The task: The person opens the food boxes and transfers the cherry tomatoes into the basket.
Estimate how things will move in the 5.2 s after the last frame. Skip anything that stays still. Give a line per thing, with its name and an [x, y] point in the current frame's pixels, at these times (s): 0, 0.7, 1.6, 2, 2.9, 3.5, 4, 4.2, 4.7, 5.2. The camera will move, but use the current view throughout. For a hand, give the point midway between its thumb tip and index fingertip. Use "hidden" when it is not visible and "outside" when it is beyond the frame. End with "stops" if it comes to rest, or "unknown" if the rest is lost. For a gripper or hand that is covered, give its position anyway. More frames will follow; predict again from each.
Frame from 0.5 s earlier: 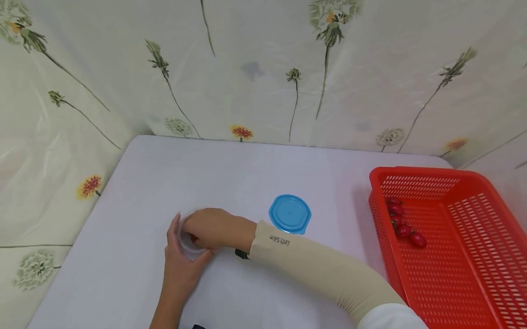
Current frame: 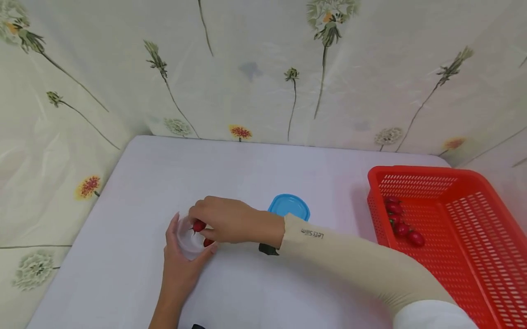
red cherry tomato: [198, 225] [297, 200] [402, 210] hidden hidden hidden hidden hidden hidden hidden
red cherry tomato: [208, 242] [208, 242] [208, 242] [208, 242] [208, 242] hidden hidden hidden [199, 227] [283, 203]
right hand: [212, 228] [305, 205] [395, 215] [392, 222] [316, 193] [204, 231] [208, 242] [209, 241] [211, 228] [289, 206]

